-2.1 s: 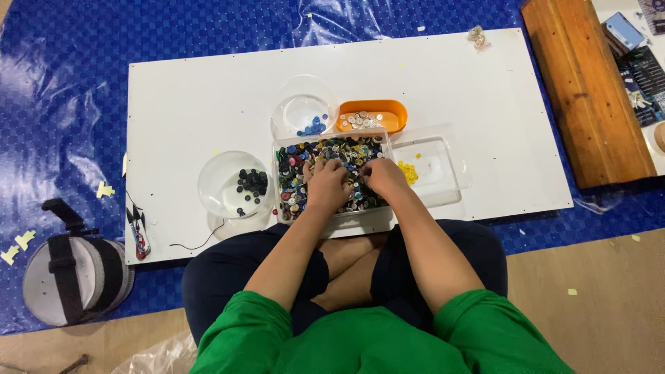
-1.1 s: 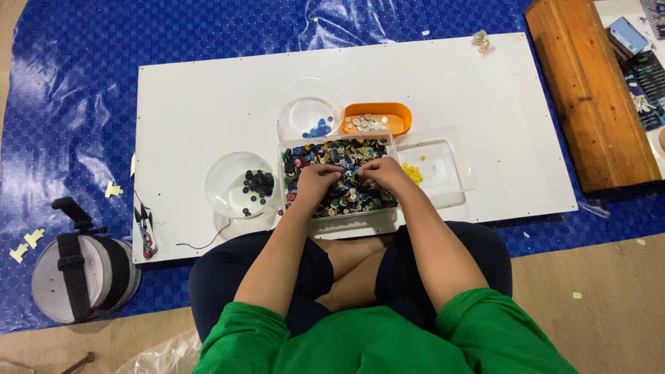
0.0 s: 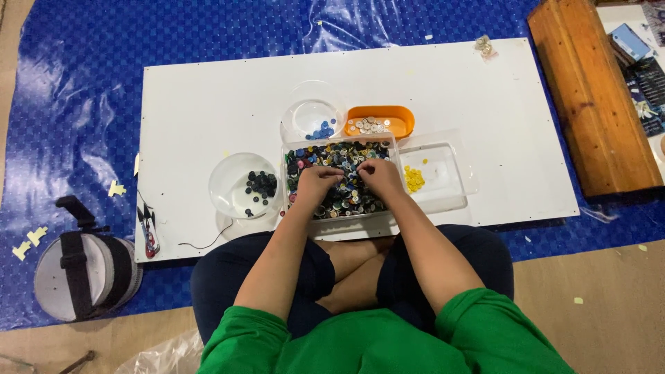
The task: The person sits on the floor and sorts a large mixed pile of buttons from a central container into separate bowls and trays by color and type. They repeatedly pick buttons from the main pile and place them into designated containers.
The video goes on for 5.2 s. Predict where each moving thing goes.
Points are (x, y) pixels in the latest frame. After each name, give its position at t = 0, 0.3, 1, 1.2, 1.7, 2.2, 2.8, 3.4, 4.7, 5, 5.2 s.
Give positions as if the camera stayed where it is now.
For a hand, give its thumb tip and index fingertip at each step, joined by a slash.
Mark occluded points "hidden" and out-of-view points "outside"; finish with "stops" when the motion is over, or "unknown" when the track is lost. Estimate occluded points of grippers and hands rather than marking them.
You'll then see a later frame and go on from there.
black button: (342, 176) (324, 167) (256, 173) (253, 169) hidden hidden hidden hidden hidden hidden hidden
small blue button: (359, 170) (347, 163) (324, 140) (325, 140) hidden hidden hidden hidden hidden hidden hidden
black button: hidden hidden hidden hidden hidden hidden (313, 172) (312, 172) (316, 174) (314, 175) (283, 180)
left hand: (340, 176)/(342, 170) (324, 173)/(324, 163) (265, 181)/(264, 177) (260, 168)/(259, 171) (310, 177)/(308, 165) (312, 167)/(308, 155) (318, 179)/(315, 170) (318, 179)/(315, 171) (317, 180)/(316, 173) (313, 181)/(312, 172) (283, 188)/(281, 181)
right hand: (360, 171)/(357, 169) (351, 167)/(349, 165) (330, 133)/(330, 136) (328, 136)/(330, 136) (343, 168)/(337, 165) (318, 202)/(310, 197) (325, 204)/(323, 199) (335, 184)/(329, 180) (330, 196)/(331, 192) (340, 171)/(338, 170) (336, 157)/(336, 157)

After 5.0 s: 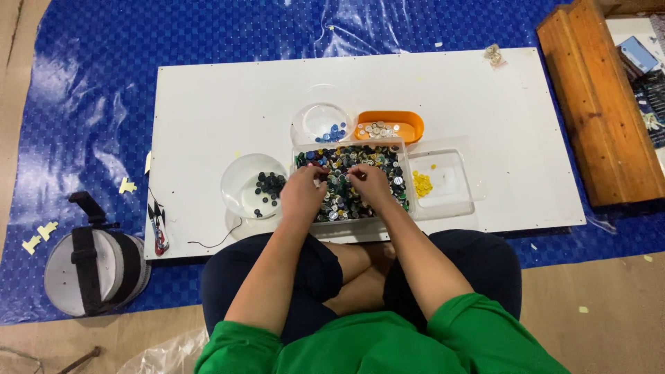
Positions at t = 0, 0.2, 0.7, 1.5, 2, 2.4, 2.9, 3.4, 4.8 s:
black button: (323, 178) (292, 182) hidden hidden hidden hidden hidden hidden hidden
left hand: (322, 184)/(321, 175) (292, 190)/(290, 183) (276, 193)/(273, 194) (311, 202)/(312, 193) (319, 196)/(319, 193) (316, 190)/(318, 189) (312, 186)/(313, 184) (315, 186)/(316, 185) (322, 198)/(322, 199)
right hand: (348, 175)/(347, 174) (345, 161)/(345, 161) (338, 134)/(341, 137) (330, 203)/(329, 195) (349, 187)/(348, 176) (350, 181)/(344, 176) (336, 185)/(328, 179) (335, 187)/(334, 184) (280, 185)/(284, 185)

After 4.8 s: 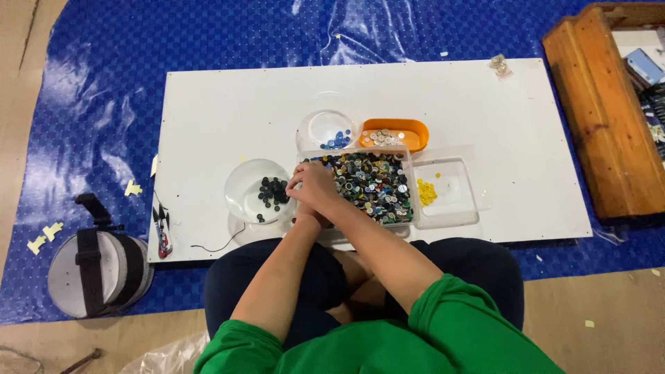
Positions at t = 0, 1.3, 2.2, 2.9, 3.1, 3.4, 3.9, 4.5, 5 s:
left hand: (328, 203)/(328, 203) (349, 210)/(340, 182) (338, 190)/(326, 168) (337, 207)/(330, 177) (332, 205)/(328, 181) (322, 193)/(323, 183) (339, 199)/(345, 191) (337, 195)/(336, 187) (351, 197)/(353, 188)
right hand: (286, 189)/(291, 189) (341, 134)/(341, 135) (373, 205)/(379, 182) (358, 197)/(353, 176) (358, 190)/(352, 179) (364, 184)/(355, 178) (360, 184)/(354, 183) (365, 190)/(362, 187) (375, 181)/(377, 183)

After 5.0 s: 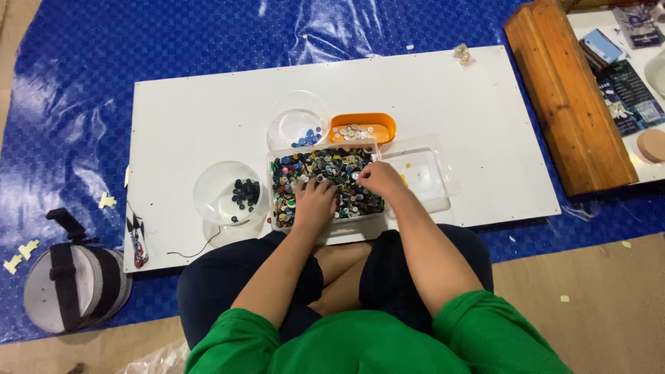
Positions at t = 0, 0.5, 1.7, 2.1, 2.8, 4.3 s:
small yellow button: (359, 181) (413, 168) hidden hidden hidden hidden
left hand: (334, 198)/(335, 188) (334, 197)/(335, 189) (334, 208)/(324, 176) (326, 196)/(329, 188) (318, 179)/(320, 180) (334, 199)/(324, 183)
right hand: (355, 180)/(358, 182) (412, 176)/(412, 172) (336, 193)/(337, 168) (350, 192)/(342, 184) (354, 188)/(354, 182) (364, 132)/(362, 129)

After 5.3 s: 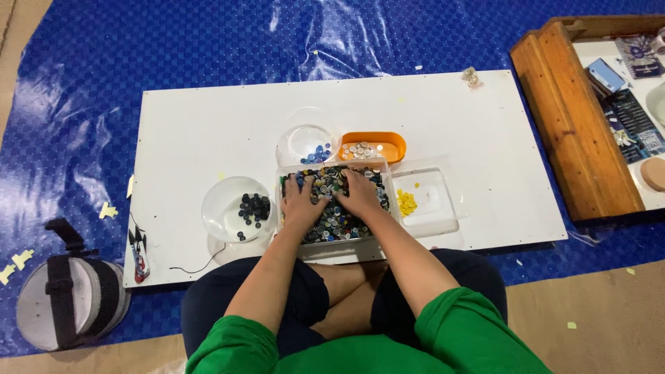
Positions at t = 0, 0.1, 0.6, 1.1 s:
left hand: (327, 195)/(311, 177) (332, 198)/(317, 181) (326, 207)/(321, 194) (337, 211)/(337, 191)
right hand: (334, 191)/(343, 169) (333, 192)/(341, 171) (345, 199)/(339, 186) (360, 218)/(356, 191)

